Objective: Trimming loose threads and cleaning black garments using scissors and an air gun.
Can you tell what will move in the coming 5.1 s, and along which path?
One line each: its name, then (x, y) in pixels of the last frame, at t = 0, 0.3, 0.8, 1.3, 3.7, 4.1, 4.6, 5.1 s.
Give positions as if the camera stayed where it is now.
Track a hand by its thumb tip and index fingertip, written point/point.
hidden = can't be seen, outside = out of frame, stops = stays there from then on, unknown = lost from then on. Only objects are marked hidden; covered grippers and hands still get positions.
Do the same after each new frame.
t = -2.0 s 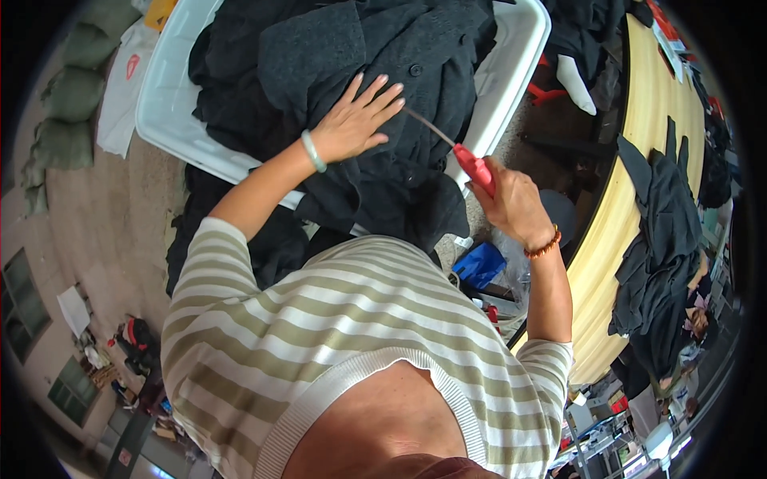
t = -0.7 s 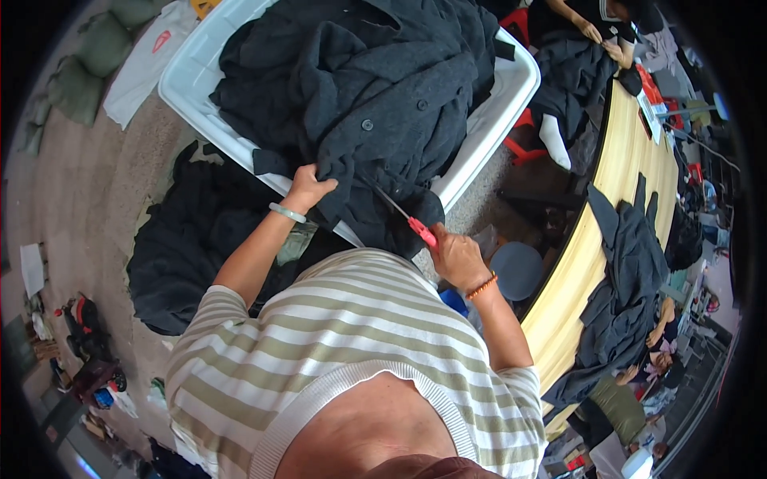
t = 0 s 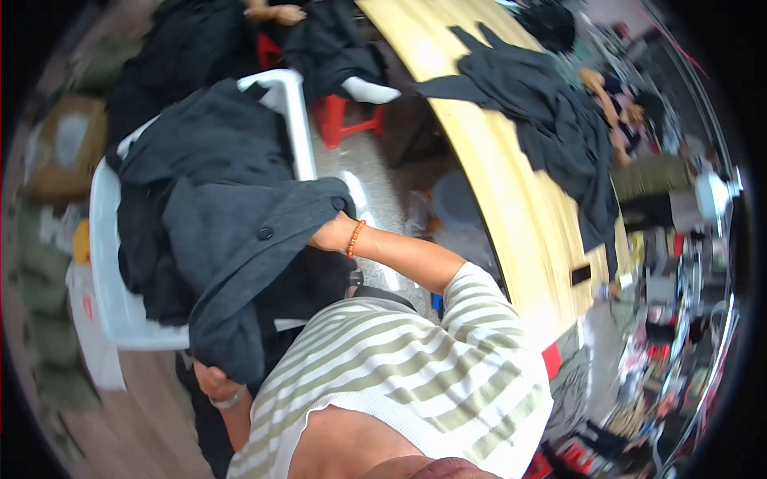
red air blow gun: (355, 181) (367, 136) (306, 235) (265, 313) (234, 305) stops
black buttoned cardigan: (234, 228) (278, 168) (251, 223) (185, 219) (166, 202) (190, 195) (201, 200) (197, 223)
left hand: (225, 362)/(202, 328) (240, 297)/(240, 246) (232, 296)/(221, 234) (51, 171)/(59, 147) (59, 223)/(58, 222) (211, 260)/(190, 246) (215, 262)/(211, 248) (199, 303)/(199, 302)
right hand: (302, 235)/(294, 227) (372, 150)/(376, 137) (344, 280)/(336, 275) (271, 302)/(261, 298) (185, 118)/(179, 104) (254, 211)/(241, 192) (249, 184)/(248, 182) (296, 198)/(302, 186)

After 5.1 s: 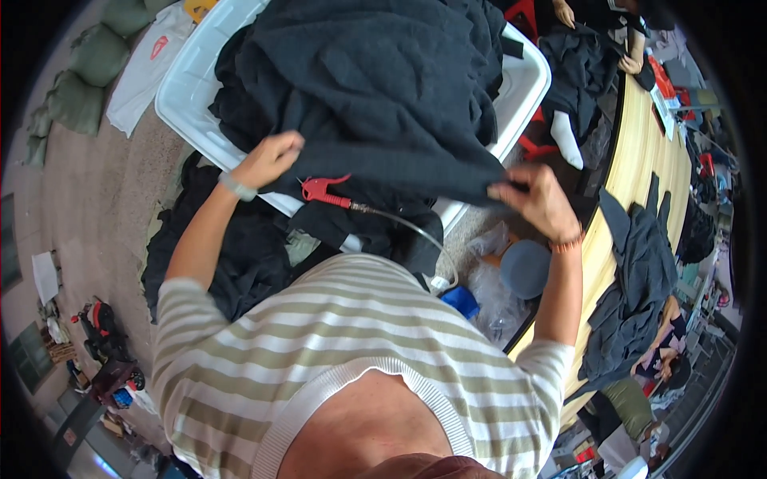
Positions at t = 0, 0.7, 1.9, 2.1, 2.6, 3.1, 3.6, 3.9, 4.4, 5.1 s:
black buttoned cardigan: (378, 102) (354, 71) (400, 35) (392, 39) (365, 79) (359, 75) (359, 79) (364, 76) (385, 54) (389, 40)
left hand: (294, 160)/(294, 158) (243, 56)/(249, 55) outside (273, 22)/(277, 11) (311, 93)/(298, 87) (311, 115)/(312, 109) (316, 133)/(308, 124) (333, 96)/(335, 87) (347, 84)/(345, 81) (331, 108)/(346, 94)
right hand: (493, 197)/(503, 191) (480, 19)/(475, 19) outside (584, 50)/(578, 28) (494, 100)/(498, 85) (327, 111)/(327, 104) (325, 118)/(324, 115) (332, 126)/(335, 117) (333, 113)/(337, 109) (345, 108)/(352, 99)

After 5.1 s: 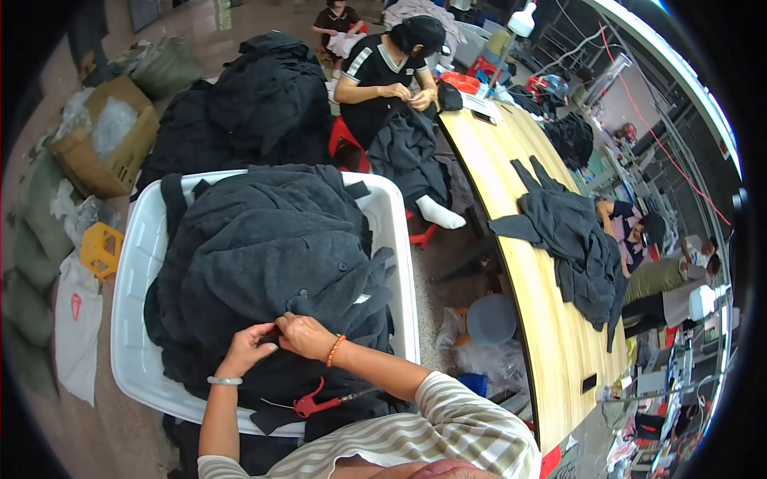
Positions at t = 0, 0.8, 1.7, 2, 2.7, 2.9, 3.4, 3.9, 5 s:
black buttoned cardigan: (276, 263) (276, 274) (273, 263) (266, 268) (281, 266) (287, 260) (299, 282) (316, 267) (299, 259)
left hand: (274, 346)/(275, 327) (259, 334)/(259, 332) (304, 305)/(299, 301) (304, 308)/(305, 306) (298, 323)/(302, 318) (294, 322)/(297, 318) (308, 308)/(311, 298) (317, 301)/(315, 295) (323, 325)/(327, 321)
right hand: (283, 338)/(283, 328) (286, 345)/(288, 335) (316, 320)/(316, 317) (315, 317)/(312, 306) (318, 326)/(309, 319) (311, 327)/(307, 323) (345, 330)/(344, 329) (331, 322)/(333, 320) (339, 332)/(334, 324)

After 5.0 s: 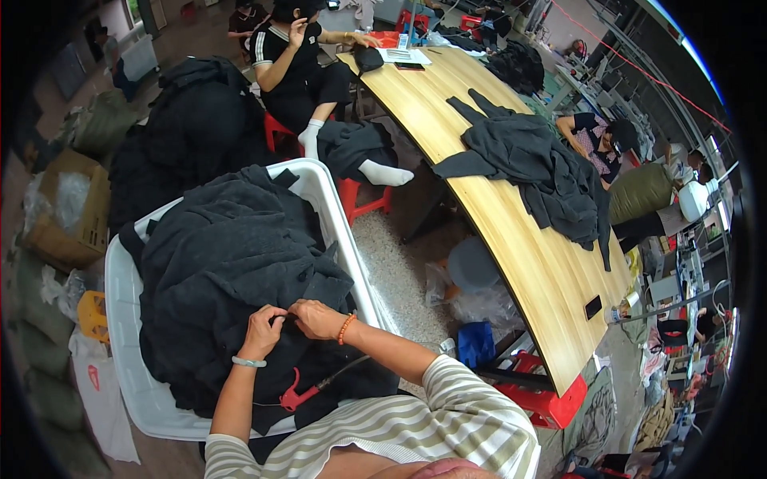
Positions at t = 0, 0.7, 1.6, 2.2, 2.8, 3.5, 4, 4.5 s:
black buttoned cardigan: (240, 263) (259, 294) (249, 261) (239, 256) (244, 270) (232, 321) (194, 370) outside
left hand: (279, 318)/(282, 314) (286, 321)/(275, 320) (312, 296)/(313, 297) (312, 296)/(314, 297) (313, 306)/(315, 303) (309, 330)/(285, 297) (140, 437)/(126, 433) unknown
right hand: (297, 321)/(291, 314) (333, 326)/(334, 321) (325, 308)/(321, 303) (323, 305)/(321, 296) (331, 312)/(324, 305) (339, 290)/(353, 297) (290, 336)/(287, 338) (263, 319)/(265, 319)

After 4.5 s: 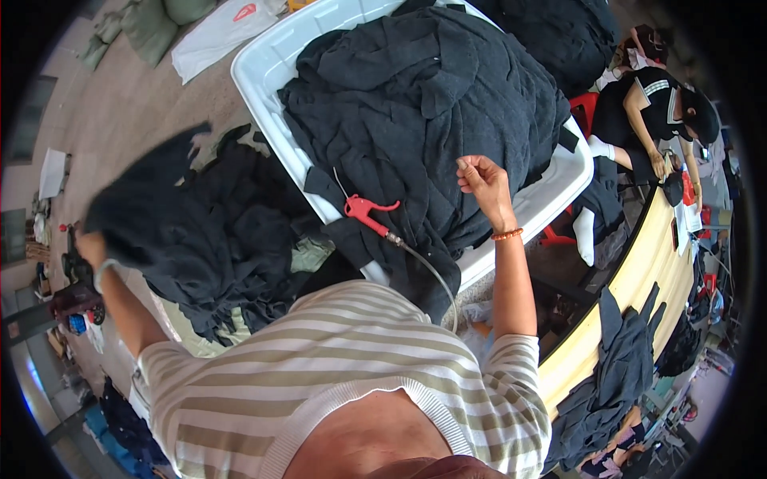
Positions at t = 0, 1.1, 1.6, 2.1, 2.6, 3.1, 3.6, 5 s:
black buttoned cardigan: (437, 114) (433, 120) (433, 133) (424, 141) (442, 161) (444, 154) (476, 123) (448, 157)
left hand: (92, 230)/(83, 224) (389, 95)/(394, 66) (366, 128)/(384, 92) (444, 192)/(457, 176) (382, 206)/(405, 169) (341, 204)/(362, 169) (436, 14)/outside (359, 173)/(381, 156)
right hand: (460, 162)/(456, 163) (549, 279)/(552, 269) (479, 204)/(493, 183) (546, 237)/(549, 231) (453, 231)/(483, 189) (465, 223)/(470, 205) unknown

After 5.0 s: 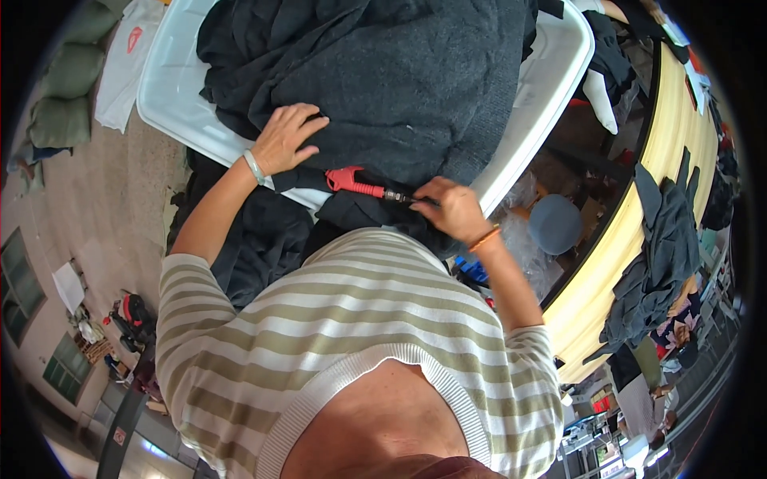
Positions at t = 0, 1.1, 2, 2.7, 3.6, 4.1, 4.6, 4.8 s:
black buttoned cardigan: (401, 84) (405, 64) (426, 24) (430, 14) (396, 52) (385, 63) (384, 68) (383, 69)
left hand: (313, 146)/(325, 118) (300, 66)/(313, 64) (369, 140)/(375, 105) (381, 13)/(380, 2) (312, 116)/(313, 109) (331, 136)/(333, 125) (310, 133)/(308, 131) (308, 143)/(303, 138)
right hand: (419, 204)/(422, 193) (398, 160)/(406, 122) (541, 144)/(536, 150) (595, 121)/(592, 113) (550, 113)/(552, 114) (350, 131)/(346, 116) (376, 122)/(376, 116) (380, 123)/(377, 116)

